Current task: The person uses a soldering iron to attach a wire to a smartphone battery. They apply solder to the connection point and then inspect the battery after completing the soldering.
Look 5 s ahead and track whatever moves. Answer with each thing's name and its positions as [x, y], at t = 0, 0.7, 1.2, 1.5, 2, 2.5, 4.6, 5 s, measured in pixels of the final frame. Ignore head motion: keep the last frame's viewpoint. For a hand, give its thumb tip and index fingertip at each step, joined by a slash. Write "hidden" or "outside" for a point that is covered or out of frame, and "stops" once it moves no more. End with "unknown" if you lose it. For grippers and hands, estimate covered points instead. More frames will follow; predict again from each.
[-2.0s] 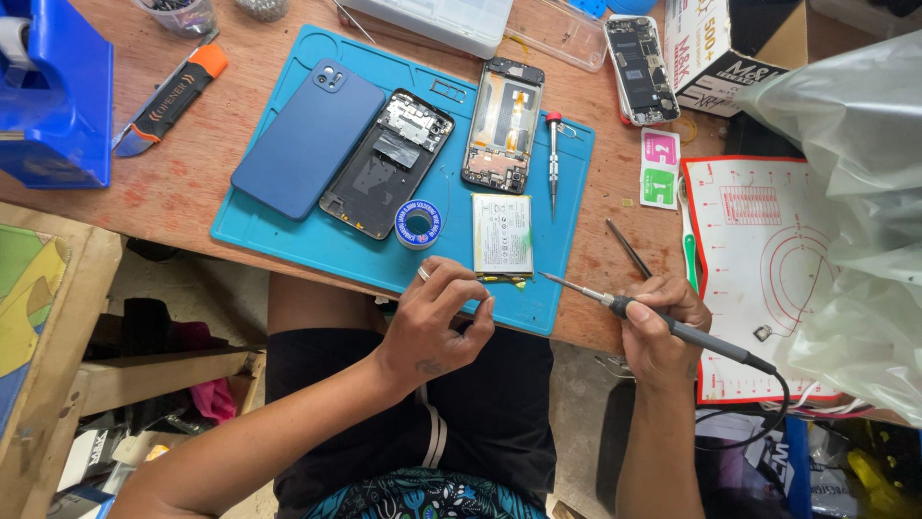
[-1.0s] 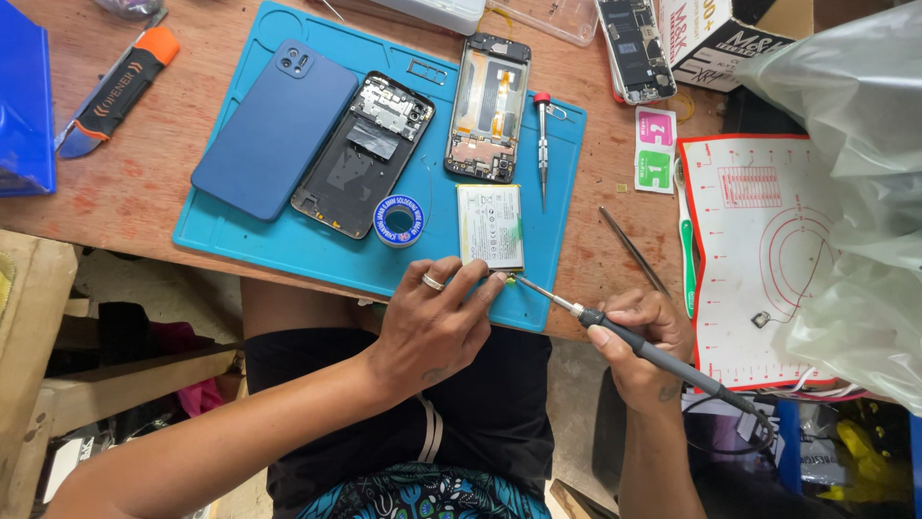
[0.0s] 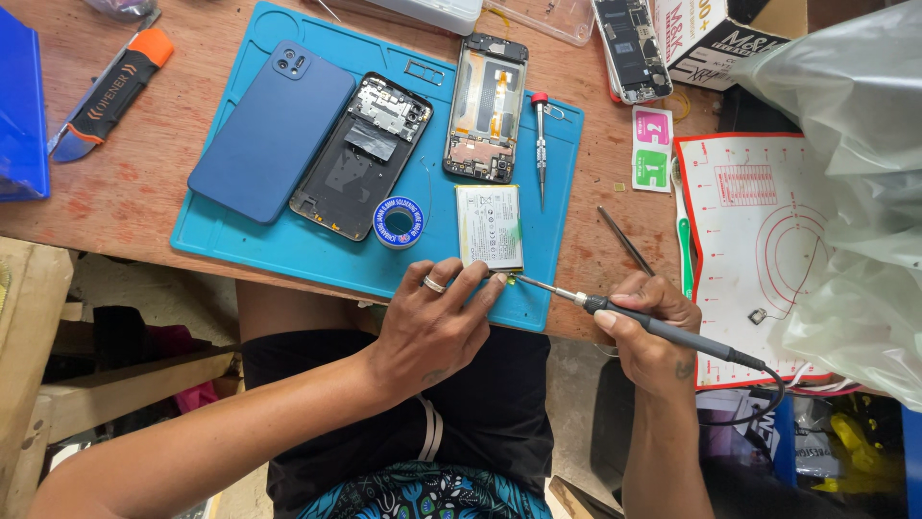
soldering iron with gray handle: [643, 321] [639, 326] [641, 324] [643, 324] [655, 320] [771, 315] [783, 11] hidden
left hand: [482, 314]/[496, 277] [483, 314]/[496, 276] [482, 314]/[496, 276] [478, 313]/[495, 275] [468, 296]/[480, 269] [473, 295]/[459, 293] [222, 420]/[221, 426] [369, 365]/[364, 370]
right hand: [603, 317]/[624, 311] [602, 322]/[623, 314] [604, 321]/[625, 315] [608, 322]/[631, 313] [638, 309]/[655, 299] [734, 315]/[770, 310] [778, 20]/[780, 14] outside

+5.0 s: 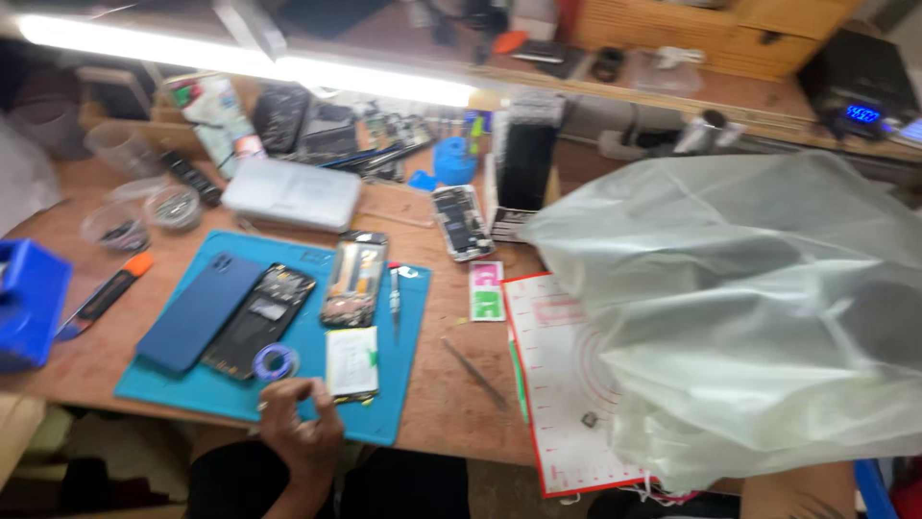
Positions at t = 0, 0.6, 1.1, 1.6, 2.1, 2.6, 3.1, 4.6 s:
white smartphone battery: [351, 362] [351, 362] [351, 362] [351, 362] [423, 298] [448, 280] [475, 284] [473, 331]
left hand: [314, 384]/[310, 389] [392, 332]/[389, 336] [372, 317]/[369, 306] [393, 339]/[390, 330] [384, 336]/[381, 324] [412, 295]/[417, 288] [412, 282]/[417, 267] [418, 320]/[425, 308]
right hand: [736, 195]/[742, 189] [788, 223]/[803, 220] [564, 348]/[591, 336] [439, 288]/[458, 287] [457, 283]/[469, 285] [479, 287]/[499, 259] [483, 304]/[500, 263] [470, 322]/[481, 309]

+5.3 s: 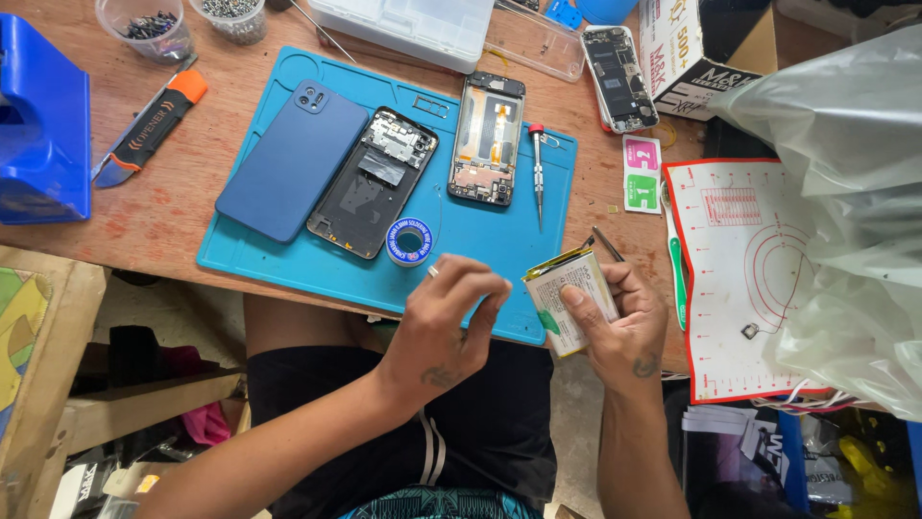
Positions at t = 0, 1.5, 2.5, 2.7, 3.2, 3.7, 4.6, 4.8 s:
white smartphone battery: [571, 300] [566, 318] [557, 321] [556, 321] [565, 315] [561, 316] stops
left hand: [501, 296]/[505, 281] [530, 293]/[530, 283] [523, 293]/[525, 283] [520, 294]/[522, 286] [524, 304]/[521, 289] [526, 302]/[525, 284] [509, 310]/[524, 291] [510, 311]/[525, 292]
right hand: [570, 289]/[582, 276] [559, 313]/[572, 294] [547, 318]/[560, 297] [545, 319]/[559, 298] [559, 309]/[573, 288] [557, 307]/[569, 285] [552, 305]/[563, 283] [549, 306]/[558, 283]

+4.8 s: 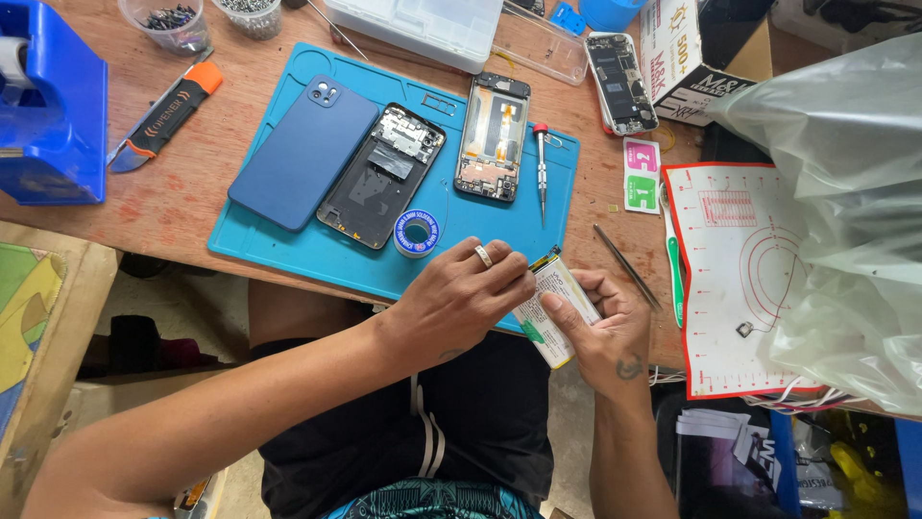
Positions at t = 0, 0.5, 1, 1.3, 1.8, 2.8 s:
left hand: [512, 299]/[527, 281] [493, 304]/[514, 279] [515, 293]/[511, 276] [515, 294]/[513, 278] [521, 287]/[521, 276] [516, 283]/[531, 269]
right hand: [550, 297]/[558, 276] [549, 300]/[558, 279] [555, 297]/[567, 278] [563, 295]/[577, 276] [566, 296]/[581, 279] [561, 305]/[576, 287]

